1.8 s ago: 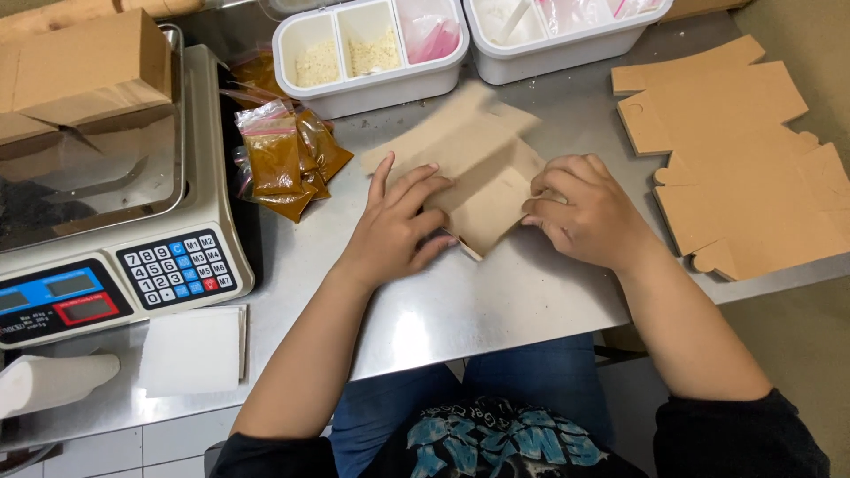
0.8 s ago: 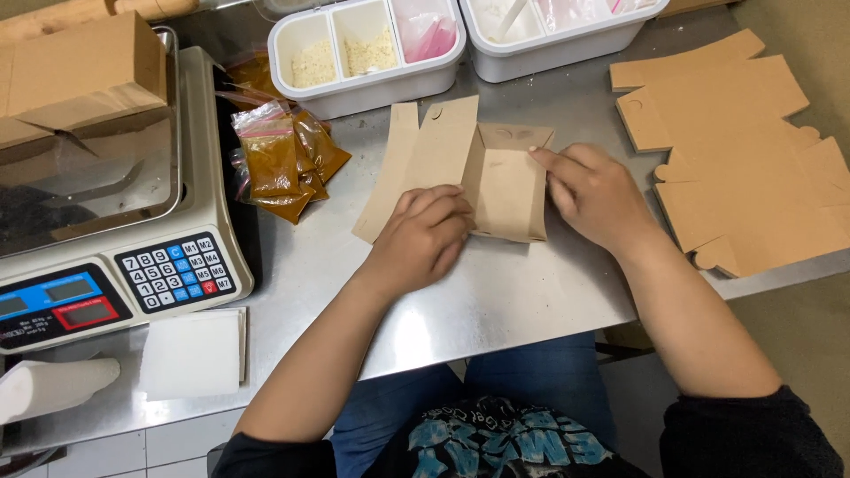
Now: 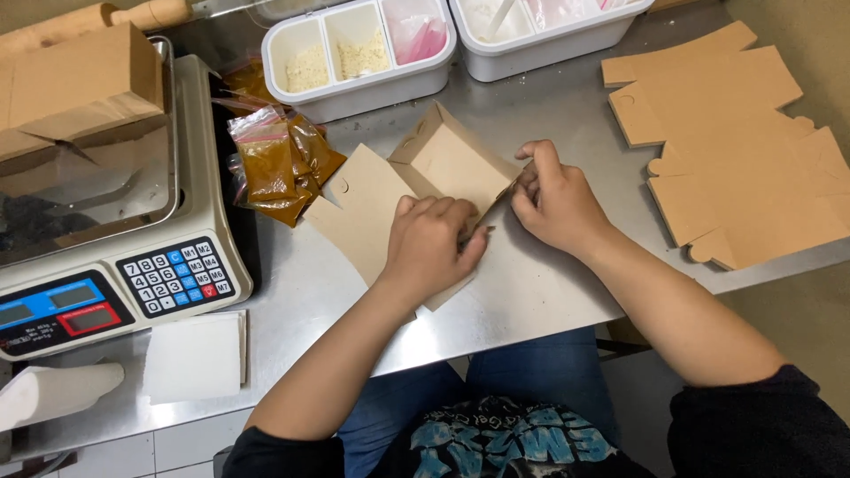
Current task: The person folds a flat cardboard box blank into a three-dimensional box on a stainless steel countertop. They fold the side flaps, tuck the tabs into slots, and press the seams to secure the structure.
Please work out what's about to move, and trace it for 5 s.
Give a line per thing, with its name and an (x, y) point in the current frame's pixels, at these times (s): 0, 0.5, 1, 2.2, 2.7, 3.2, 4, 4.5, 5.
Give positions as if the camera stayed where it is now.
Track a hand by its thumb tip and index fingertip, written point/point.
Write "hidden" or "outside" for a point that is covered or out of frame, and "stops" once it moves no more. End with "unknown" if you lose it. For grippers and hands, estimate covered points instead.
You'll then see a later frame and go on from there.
brown cardboard folding box: (418, 206) (417, 212) (426, 209) (425, 200) (427, 202) (428, 207) (426, 214) (424, 216) (474, 184)
left hand: (482, 233)/(472, 222) (459, 197)/(461, 204) (465, 203)/(453, 215) (466, 202)/(458, 212) (469, 211)/(464, 215) (475, 211)/(475, 213) (481, 219)/(469, 201) (475, 229)/(471, 236) (466, 251)/(469, 251)
right hand: (526, 193)/(522, 159) (487, 222)/(486, 194) (485, 206)/(492, 177) (490, 199)/(504, 199) (490, 203)/(507, 198) (489, 203)/(507, 200) (494, 204)/(506, 196) (493, 223)/(500, 210) (521, 173)/(541, 116)

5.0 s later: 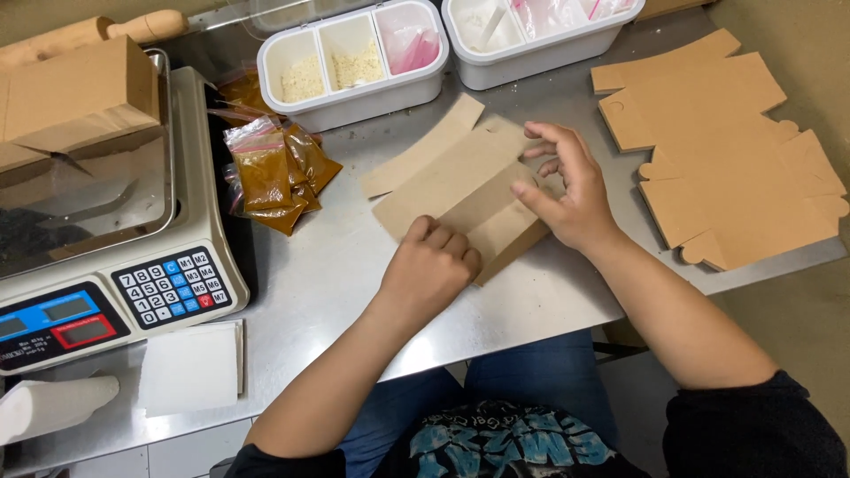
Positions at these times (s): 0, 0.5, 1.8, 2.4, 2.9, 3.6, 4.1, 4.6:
brown cardboard folding box: (467, 193) (459, 186) (426, 187) (436, 183) (450, 182) (455, 180) (453, 185) (460, 174)
left hand: (461, 258)/(464, 258) (424, 226)/(425, 224) (458, 256)/(461, 240) (466, 266)/(472, 245) (474, 266)/(473, 245) (477, 259)/(481, 239) (487, 230)/(481, 210) (462, 216)/(455, 183)
right hand: (514, 181)/(532, 125) (505, 208)/(502, 178) (457, 251)/(474, 254) (489, 225)/(486, 218) (535, 220)/(528, 211) (531, 259)/(523, 221) (498, 256)/(487, 245) (460, 264)/(455, 257)

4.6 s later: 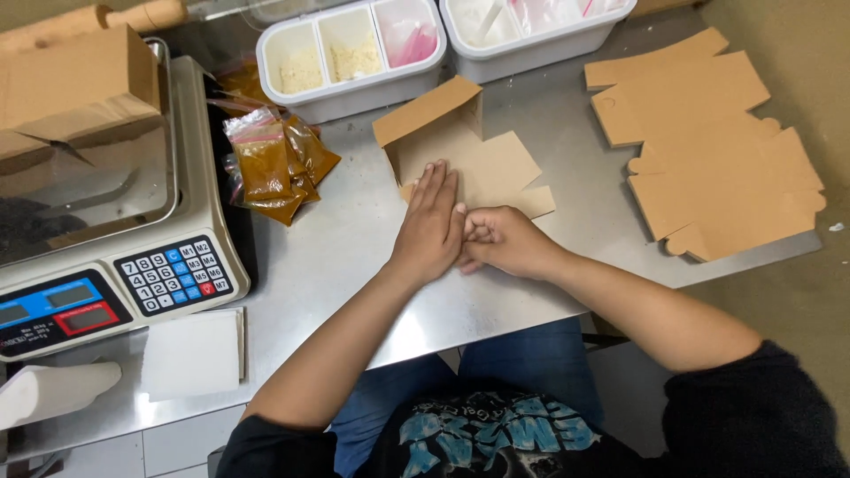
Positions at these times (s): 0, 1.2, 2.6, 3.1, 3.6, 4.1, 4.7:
left hand: (461, 207)/(455, 175) (508, 216)/(472, 167) (510, 216)/(477, 154) (507, 215)/(482, 169) (498, 220)/(487, 169) (505, 218)/(487, 170) (495, 219)/(487, 167)
right hand: (458, 253)/(454, 247) (525, 173)/(519, 159) (502, 140)/(499, 150) (512, 241)/(510, 202) (485, 213)/(508, 168) (476, 248)/(505, 188) (474, 218)/(505, 160)

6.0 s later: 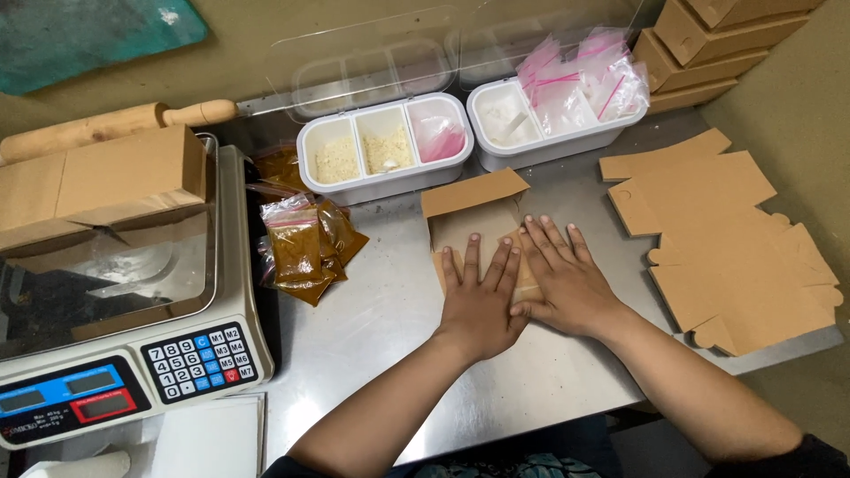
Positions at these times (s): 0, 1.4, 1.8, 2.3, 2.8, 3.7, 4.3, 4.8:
right hand: (502, 314)/(522, 235) (520, 363)/(545, 278) (498, 347)/(523, 250) (505, 357)/(531, 268) (502, 339)/(531, 257) (507, 361)/(539, 275) (507, 373)/(542, 286) (505, 325)/(530, 247)

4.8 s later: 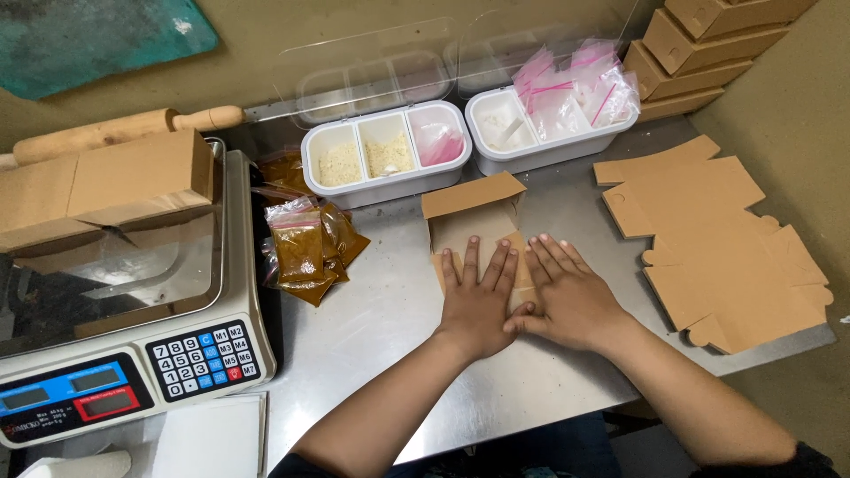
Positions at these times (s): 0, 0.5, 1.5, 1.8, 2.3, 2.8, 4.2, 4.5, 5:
brown cardboard folding box: (481, 247) (480, 247) (482, 247) (481, 244) (486, 252) (489, 262) stops
left hand: (533, 306)/(515, 253) (533, 303)/(512, 252) (532, 305)/(512, 257) (530, 307)/(511, 257) (493, 282)/(508, 249) (471, 329)/(459, 287) (517, 415)/(460, 345) (514, 353)/(447, 298) (537, 404)/(457, 323)
right hand: (504, 325)/(528, 249) (521, 395)/(548, 301) (512, 398)/(550, 311) (499, 325)/(529, 255) (499, 299)/(506, 256) (525, 276)/(513, 246) (463, 307)/(455, 264) stops

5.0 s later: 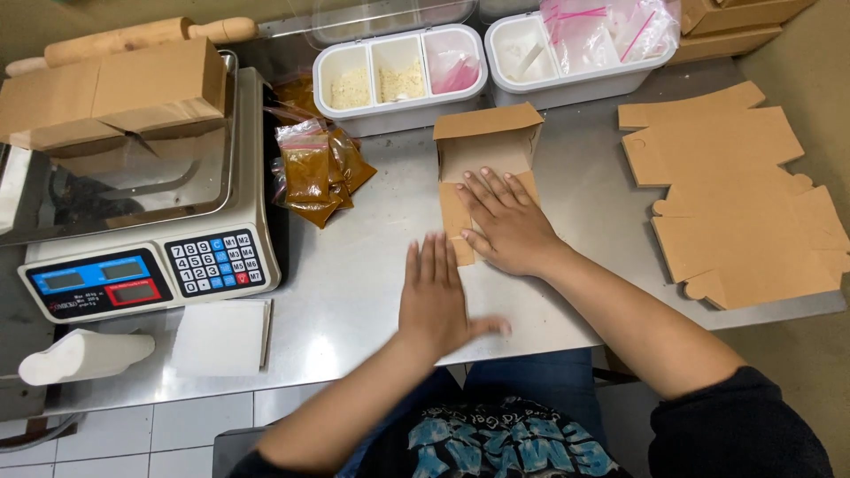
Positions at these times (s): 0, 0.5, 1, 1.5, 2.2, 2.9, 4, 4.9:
left hand: (515, 326)/(451, 249) (507, 257)/(441, 200) (521, 334)/(454, 262) (505, 277)/(448, 219) (499, 232)/(443, 190) (500, 247)/(443, 206) (505, 260)/(446, 212) (521, 320)/(457, 257)

